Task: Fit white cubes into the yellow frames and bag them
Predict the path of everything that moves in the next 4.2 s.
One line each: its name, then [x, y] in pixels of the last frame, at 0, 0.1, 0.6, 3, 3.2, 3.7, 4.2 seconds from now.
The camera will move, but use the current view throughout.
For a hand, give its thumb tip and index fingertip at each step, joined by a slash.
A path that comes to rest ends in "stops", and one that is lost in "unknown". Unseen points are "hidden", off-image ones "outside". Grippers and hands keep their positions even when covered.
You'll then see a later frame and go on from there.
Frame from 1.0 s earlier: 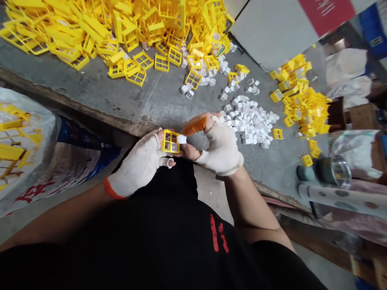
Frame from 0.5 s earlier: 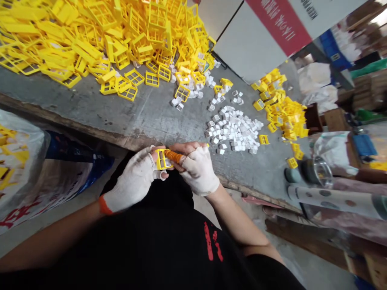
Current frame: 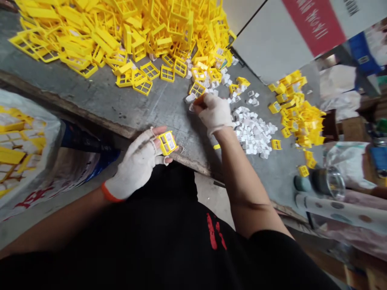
yellow four-slot frame: [167, 143] [168, 142] [170, 147] [203, 135] [214, 132] [169, 161] [177, 163]
small white cube: [170, 138] [169, 136] [172, 142] [207, 133] [218, 131] [174, 157] hidden
small white cube: [192, 107] [186, 125] [205, 126] [214, 124] [227, 122] [169, 157] hidden
yellow square cover: hidden hidden hidden [274, 96] [240, 102] [205, 135] [194, 162]
left hand: [164, 138]/[165, 132] [165, 142]/[165, 131] [167, 143]/[168, 140] [208, 124]/[198, 130] [222, 127]/[208, 130] [173, 156]/[171, 152] [175, 155]/[179, 148]
right hand: [190, 109]/[192, 110] [184, 122]/[189, 125] [194, 122]/[198, 125] [267, 92]/[273, 88] [238, 111]/[241, 95] [219, 137]/[207, 121] [193, 181]/[192, 144]

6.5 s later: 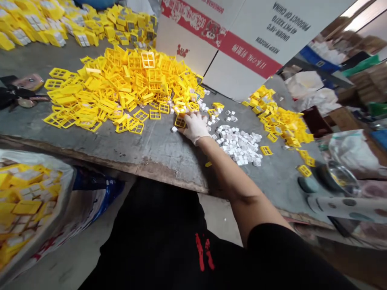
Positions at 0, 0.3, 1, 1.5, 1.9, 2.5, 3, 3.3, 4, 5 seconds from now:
yellow four-slot frame: [180, 122] [179, 132] [149, 169] [156, 177] [148, 172] [167, 173] [164, 161] [170, 166] [169, 165] [180, 179]
small white cube: hidden hidden [181, 135] [155, 180] [148, 175] [164, 179] [160, 166] [169, 171] [166, 171] [175, 183]
small white cube: [174, 129] [174, 129] [174, 129] [174, 129] [169, 137] [163, 172] [160, 159] [167, 164] [164, 164] [174, 174]
small white cube: hidden hidden hidden hidden hidden hidden [194, 123] [182, 160] [169, 163] [180, 172]
right hand: [177, 129]/[178, 118] [173, 141]/[174, 123] [183, 137]/[181, 136] [168, 168]/[162, 161] [169, 140]/[166, 138] [161, 181]/[161, 177] [195, 127]/[192, 125] [180, 160]/[181, 155] unknown

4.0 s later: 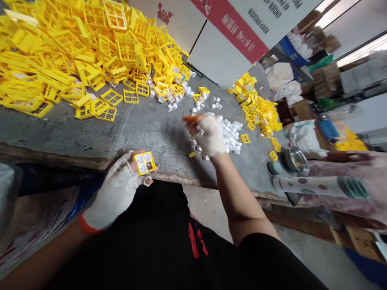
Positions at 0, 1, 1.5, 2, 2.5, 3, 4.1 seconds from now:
yellow four-slot frame: [145, 163] [156, 176] [141, 141] [140, 143] [141, 158] [142, 190] [165, 209]
small white cube: [143, 168] [154, 182] [138, 146] [137, 148] [137, 162] [138, 195] hidden
small white cube: [140, 160] [152, 173] [135, 136] [134, 137] [135, 154] [137, 187] hidden
small white cube: [147, 158] [160, 169] [144, 136] [144, 137] [143, 153] [146, 184] hidden
small white cube: hidden [159, 175] [146, 144] [146, 146] [146, 161] [147, 194] hidden
yellow square cover: hidden hidden hidden [187, 80] [189, 118] [173, 147] [165, 187]
left hand: [144, 159]/[143, 155] [156, 175]/[151, 164] [138, 136]/[136, 135] [134, 136]/[136, 136] [139, 154]/[137, 149] [139, 187]/[137, 178] [175, 210]/[171, 191]

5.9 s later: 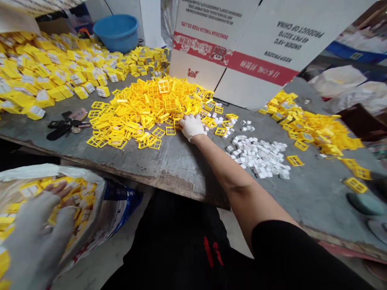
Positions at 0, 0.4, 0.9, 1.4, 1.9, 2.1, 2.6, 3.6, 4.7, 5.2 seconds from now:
yellow four-slot frame: [179, 123] [197, 190] [183, 194] [189, 183] [207, 200] [203, 201] [183, 181] [202, 197] [221, 202] [226, 210]
small white cube: hidden hidden [208, 132] [206, 160] [209, 192] [204, 195] [185, 178] hidden [224, 199] [228, 204]
small white cube: hidden hidden hidden hidden hidden hidden [199, 133] [199, 200] [217, 206] [224, 215]
small white cube: hidden hidden hidden hidden hidden hidden hidden hidden [238, 180] [234, 214]
left hand: [84, 199]/[86, 191] [189, 191]/[187, 188] [186, 198]/[174, 191] [190, 182]/[185, 174] [207, 200]/[202, 188] [202, 198]/[200, 189] [180, 176]/[182, 176] [202, 193]/[199, 184] [221, 195]/[218, 193] [226, 205]/[223, 198]
right hand: [181, 126]/[179, 125] [201, 199]/[200, 197] [211, 139]/[204, 133] [207, 161]/[206, 159] [210, 198]/[207, 195] [206, 203]/[202, 199] [203, 137]/[200, 133] [206, 214]/[196, 201] [238, 184]/[236, 176] [231, 219]/[231, 213]

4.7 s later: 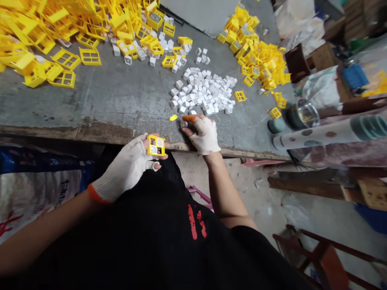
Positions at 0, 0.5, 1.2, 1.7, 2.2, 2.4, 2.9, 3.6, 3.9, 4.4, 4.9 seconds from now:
yellow four-slot frame: [157, 145] [157, 150] [144, 147] [147, 142] [149, 138] [160, 135] [151, 149] [151, 146] [154, 147] [152, 149] [145, 149]
small white cube: [160, 142] [158, 144] [148, 142] [151, 138] [153, 135] [164, 131] [160, 136] [155, 142] [158, 143] [156, 145] [143, 130]
small white cube: [153, 150] [155, 156] [140, 151] [143, 146] [145, 142] [155, 138] [148, 155] [147, 151] [150, 152] [148, 153] [143, 155]
small white cube: [184, 124] [167, 153] [151, 149] [153, 145] [154, 142] [164, 138] [156, 153] [156, 150] [158, 152] [156, 154] [143, 139]
small white cube: hidden hidden hidden hidden hidden hidden [192, 114] [192, 114] [190, 115] [188, 119] [142, 143]
left hand: [153, 137]/[156, 137] [154, 145]/[155, 139] [142, 138]/[143, 137] unknown
right hand: [184, 128]/[183, 121] [162, 158]/[167, 153] [176, 120]/[168, 117] [171, 120]/[167, 116] [307, 69]/[297, 87] [274, 72]/[272, 86] [159, 157]/[155, 151] [197, 128]/[192, 123] [189, 116]/[187, 115] [190, 125]/[190, 117] [144, 146]/[147, 147]

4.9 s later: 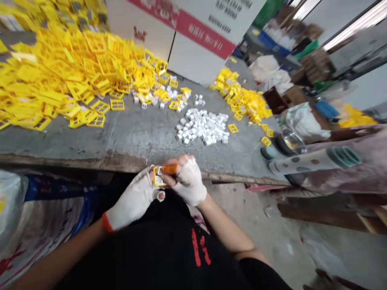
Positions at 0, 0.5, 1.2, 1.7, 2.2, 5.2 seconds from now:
yellow four-slot frame: [160, 176] [145, 149] [137, 141] [130, 169] [143, 174] hidden
small white cube: [160, 159] [149, 145] [141, 137] [134, 164] hidden hidden
small white cube: [158, 180] [140, 152] [133, 144] [125, 173] hidden hidden
small white cube: [159, 167] [148, 152] [141, 144] [134, 173] hidden hidden
small white cube: [158, 170] [139, 142] [130, 132] [123, 165] hidden hidden
yellow square cover: hidden hidden [170, 82] [160, 140] [153, 170] hidden
left hand: [158, 171]/[158, 169] [138, 143]/[145, 143] [130, 132]/[137, 136] [123, 163]/[129, 164] [137, 169]/[141, 161] [60, 195]/[47, 172]
right hand: [159, 172]/[160, 173] [169, 116]/[163, 115] [170, 86]/[171, 77] [157, 151]/[146, 133] [152, 188]/[145, 156] [160, 98]/[159, 94]

